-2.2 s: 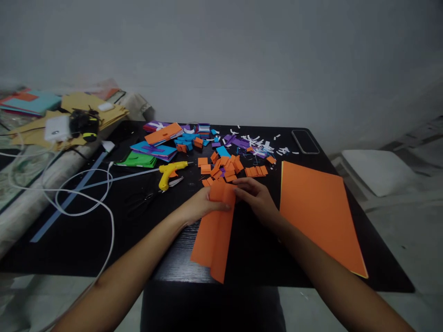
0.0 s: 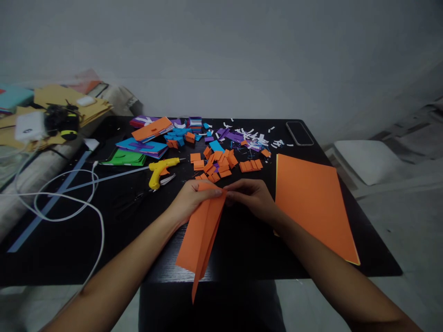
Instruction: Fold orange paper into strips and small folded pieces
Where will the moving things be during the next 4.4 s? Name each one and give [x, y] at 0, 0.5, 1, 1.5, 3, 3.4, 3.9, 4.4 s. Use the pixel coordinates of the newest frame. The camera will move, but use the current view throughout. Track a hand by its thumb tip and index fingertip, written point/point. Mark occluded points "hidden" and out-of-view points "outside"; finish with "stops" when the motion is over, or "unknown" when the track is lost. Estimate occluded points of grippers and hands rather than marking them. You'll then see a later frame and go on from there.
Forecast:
right hand: [225, 195]/[224, 190] [225, 197]/[224, 192] [225, 198]/[224, 191] [225, 198]/[225, 193] [227, 193]/[225, 190] [224, 193]/[228, 197] [228, 187]/[230, 192] [229, 185]/[232, 190]

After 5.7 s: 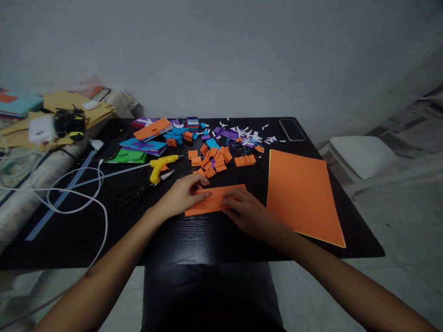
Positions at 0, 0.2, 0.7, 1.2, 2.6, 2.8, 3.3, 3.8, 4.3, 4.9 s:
left hand: [210, 194]/[208, 187] [200, 205]/[204, 200] [193, 218]/[201, 209] [194, 220]/[202, 212] [198, 222]/[210, 212] [199, 223]/[214, 211] [202, 224]/[216, 212] [201, 226]/[210, 212] [212, 236]/[206, 214] [212, 239]/[205, 215]
right hand: [227, 208]/[222, 208] [225, 211]/[222, 213] [226, 211]/[219, 211] [225, 214]/[219, 212] [225, 216]/[213, 211] [230, 216]/[217, 210] [231, 216]/[222, 212] [229, 216]/[223, 215] [211, 212]/[205, 211] [210, 211]/[201, 208]

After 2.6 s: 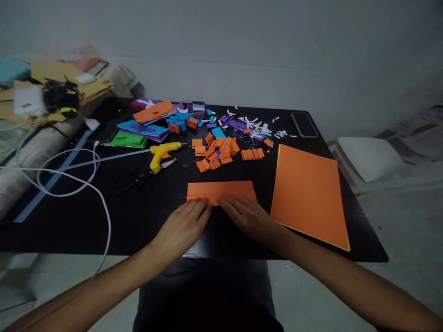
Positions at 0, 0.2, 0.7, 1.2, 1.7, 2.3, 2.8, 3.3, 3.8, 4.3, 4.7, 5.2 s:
folded orange paper strip: [221, 194] [221, 193] [221, 193] [220, 193] [222, 194] [222, 193] [222, 193] [222, 193] [223, 192] [223, 195] [226, 196] [229, 211]
left hand: [199, 214]/[212, 205] [201, 215]/[216, 204] [204, 217]/[218, 205] [202, 219]/[212, 205] [213, 229]/[207, 207] [213, 232]/[207, 207] [185, 220]/[189, 206] [185, 207]/[190, 205] [184, 203]/[188, 199] [193, 203]/[187, 194] [214, 168]/[207, 169] [225, 179]/[219, 176]
right hand: [228, 211]/[216, 204] [233, 210]/[220, 203] [235, 210]/[224, 206] [232, 210]/[225, 209] [213, 205]/[207, 203] [212, 204]/[202, 200] [210, 205]/[205, 205] [209, 209]/[204, 207] [210, 209]/[204, 210] [212, 198]/[206, 196] [221, 177]/[223, 173] [224, 179]/[225, 168]

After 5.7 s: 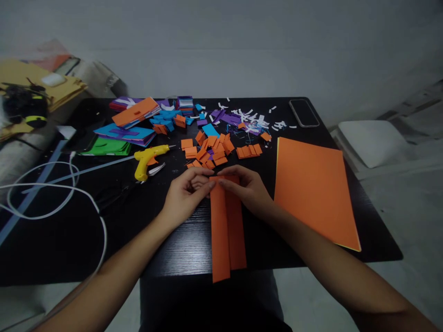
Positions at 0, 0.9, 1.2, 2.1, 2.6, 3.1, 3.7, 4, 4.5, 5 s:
folded orange paper strip: [228, 226] [242, 228] stops
left hand: [217, 184]/[213, 174] [219, 193]/[219, 183] [217, 192]/[217, 185] [218, 193]/[217, 187] [217, 193]/[218, 188] [216, 192]/[218, 186] [215, 192]/[217, 187] [215, 192]/[217, 187] [216, 192]/[217, 187] [217, 186]/[212, 194]

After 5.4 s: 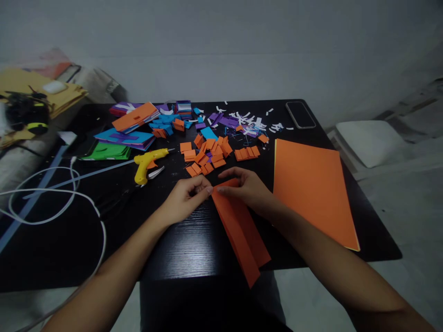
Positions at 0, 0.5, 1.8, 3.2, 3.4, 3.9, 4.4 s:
folded orange paper strip: [240, 229] [240, 225] [207, 200] stops
left hand: [213, 187]/[209, 195] [210, 186]/[206, 195] [173, 199]/[171, 208] [195, 224]/[206, 214] [194, 225]/[207, 215] [192, 223]/[203, 213] [189, 229]/[202, 214]
right hand: [216, 191]/[219, 178] [216, 190]/[218, 179] [221, 213]/[212, 214] [225, 219]/[220, 218] [224, 219]/[219, 218] stops

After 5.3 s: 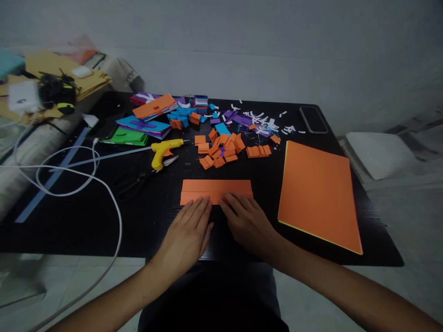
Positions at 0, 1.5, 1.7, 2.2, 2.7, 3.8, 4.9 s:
left hand: [211, 222]/[213, 204] [205, 208]/[214, 204] [207, 211]/[216, 205] [204, 213]/[217, 206] [207, 213]/[218, 207] [204, 215]/[218, 205] [186, 211]/[195, 204]
right hand: [229, 214]/[219, 201] [232, 207]/[223, 200] [232, 208]/[224, 205] [235, 206]/[232, 195] [253, 204]/[248, 192] [234, 207]/[227, 194] [222, 210]/[215, 206]

